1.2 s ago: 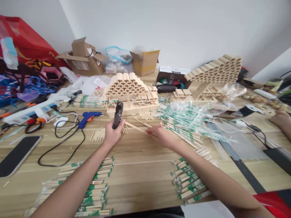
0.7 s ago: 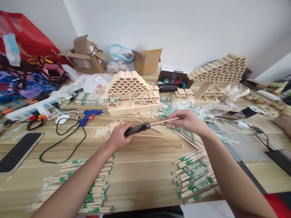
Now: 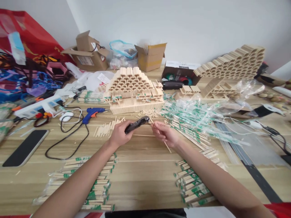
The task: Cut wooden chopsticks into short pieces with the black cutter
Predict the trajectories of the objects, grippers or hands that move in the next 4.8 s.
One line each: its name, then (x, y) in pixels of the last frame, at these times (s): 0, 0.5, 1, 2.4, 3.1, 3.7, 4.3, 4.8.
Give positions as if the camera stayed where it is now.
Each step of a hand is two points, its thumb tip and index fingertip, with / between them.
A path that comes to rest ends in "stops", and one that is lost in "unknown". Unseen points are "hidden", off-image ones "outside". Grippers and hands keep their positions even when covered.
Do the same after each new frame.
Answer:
black cutter: (137, 124) (140, 123) (143, 127) (143, 126) (142, 125) (141, 124) (141, 122) (143, 125)
wooden chopstick: (161, 135) (160, 135) (161, 138) (161, 137) (160, 138) (159, 139) (156, 141) (157, 141)
left hand: (133, 128)/(134, 126) (133, 128)/(136, 122) (135, 131)/(139, 125) (143, 129)/(136, 134) (142, 127)/(136, 135) (141, 125)/(134, 135) (141, 126)/(134, 132) (142, 128)/(136, 128)
right hand: (155, 123)/(152, 125) (155, 125)/(151, 126) (154, 128)/(152, 131) (153, 127)/(150, 128) (152, 126)/(149, 128) (151, 126)/(149, 128) stops

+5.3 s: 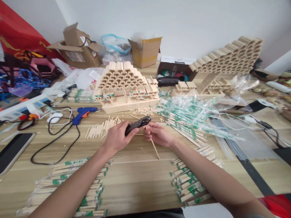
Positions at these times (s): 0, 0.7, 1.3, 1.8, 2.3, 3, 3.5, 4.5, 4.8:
left hand: (137, 128)/(131, 127) (137, 129)/(129, 132) (136, 128)/(130, 127) (137, 129)/(129, 129) (137, 129)/(131, 127) (136, 128)/(129, 129) (137, 129)/(131, 127) (138, 130)/(130, 131) (138, 130)/(129, 131)

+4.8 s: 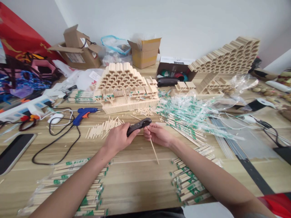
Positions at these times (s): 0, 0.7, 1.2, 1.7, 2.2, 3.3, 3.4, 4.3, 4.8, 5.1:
black cutter: (139, 126) (135, 121) (139, 126) (138, 126) (138, 125) (107, 110) (104, 110) (94, 108) (95, 108) (102, 108)
wooden chopstick: (152, 145) (152, 141) (153, 143) (153, 143) (153, 143) (137, 118) (135, 124) (127, 119) (128, 119) (131, 122)
wooden chopstick: hidden hidden hidden hidden hidden (142, 121) (142, 121) (135, 121) stops
left hand: (138, 130)/(129, 131) (134, 126)/(127, 130) (137, 129)/(130, 128) (137, 129)/(130, 127) (137, 130)/(128, 132) (122, 117)/(120, 117) (119, 115)/(117, 117) (110, 111)/(109, 116) (110, 111)/(108, 115) (116, 113)/(113, 117)
right hand: (146, 127)/(147, 130) (146, 125)/(143, 128) (146, 126)/(146, 130) (146, 126)/(144, 129) (146, 126)/(145, 129) (151, 118)/(153, 119) (151, 119)/(152, 118) (148, 125)/(146, 124) (147, 126)/(144, 125) (147, 127)/(143, 126)

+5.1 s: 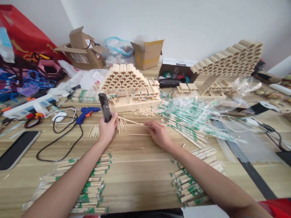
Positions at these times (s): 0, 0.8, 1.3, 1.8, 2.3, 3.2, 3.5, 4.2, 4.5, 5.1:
black cutter: (105, 108) (132, 119) (138, 122) (139, 123) (139, 123) (138, 123) (127, 114) (137, 123) (138, 124) (139, 124)
wooden chopstick: (133, 122) (143, 109) (140, 110) (138, 111) (138, 108) (139, 109) (138, 112) (139, 110) stops
wooden chopstick: (136, 123) (145, 112) (143, 113) (141, 113) (141, 111) (141, 111) hidden hidden hidden hidden
left hand: (118, 113)/(115, 117) (127, 124)/(128, 116) (131, 127)/(133, 120) (131, 129)/(133, 123) (129, 130)/(131, 126) (128, 130)/(130, 125) (124, 120)/(124, 116) (136, 126)/(129, 129) (139, 127)/(130, 132) (139, 128)/(130, 130)
right hand: (148, 128)/(144, 126) (153, 123)/(150, 122) (151, 125)/(148, 123) (151, 125)/(148, 124) (150, 125)/(148, 125) (150, 125)/(148, 125) (152, 122)/(149, 121) (149, 128)/(147, 124) (147, 125)/(146, 126) (147, 123)/(148, 129)

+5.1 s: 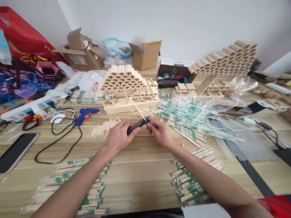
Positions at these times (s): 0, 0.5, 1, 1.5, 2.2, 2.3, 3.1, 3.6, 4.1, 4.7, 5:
black cutter: (139, 125) (139, 125) (139, 126) (139, 125) (140, 125) (140, 125) (140, 125) (139, 129) stops
wooden chopstick: (139, 110) (139, 109) (140, 111) (139, 110) (137, 111) (137, 111) (138, 110) (142, 114) stops
left hand: (138, 128)/(130, 130) (138, 128)/(130, 131) (139, 128)/(129, 132) (138, 129)/(129, 130) (139, 129)/(134, 125) (139, 129)/(134, 125) (139, 129)/(131, 130) (141, 132)/(132, 131) stops
right hand: (147, 123)/(147, 130) (146, 123)/(147, 131) (144, 125)/(147, 127) (145, 126)/(146, 130) (145, 128)/(147, 129) (145, 128)/(147, 129) (144, 127)/(147, 130) (147, 124)/(144, 124) (146, 124)/(145, 126) stops

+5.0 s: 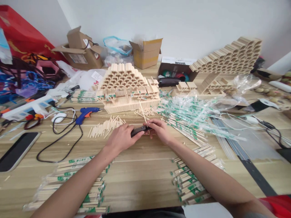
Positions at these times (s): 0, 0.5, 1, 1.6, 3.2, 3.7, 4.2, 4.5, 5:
black cutter: (140, 130) (140, 130) (140, 129) (136, 122) hidden (114, 109) (118, 112) (121, 113) (130, 117)
wooden chopstick: (144, 114) (144, 114) (142, 114) (153, 110) (135, 121) (134, 120) (134, 119) (135, 121) (145, 111)
wooden chopstick: hidden hidden hidden hidden (143, 116) (143, 117) (137, 116) (136, 121) (146, 112)
left hand: (142, 132)/(133, 131) (142, 132)/(133, 132) (141, 132)/(132, 132) (136, 125)/(127, 131) unknown
right hand: (146, 124)/(145, 126) (146, 124)/(145, 126) (146, 123)/(145, 125) (153, 117)/(153, 120) (147, 124)/(144, 123) (153, 122)/(149, 117) (150, 124)/(143, 120) (147, 126)/(140, 122) (151, 122)/(149, 119)

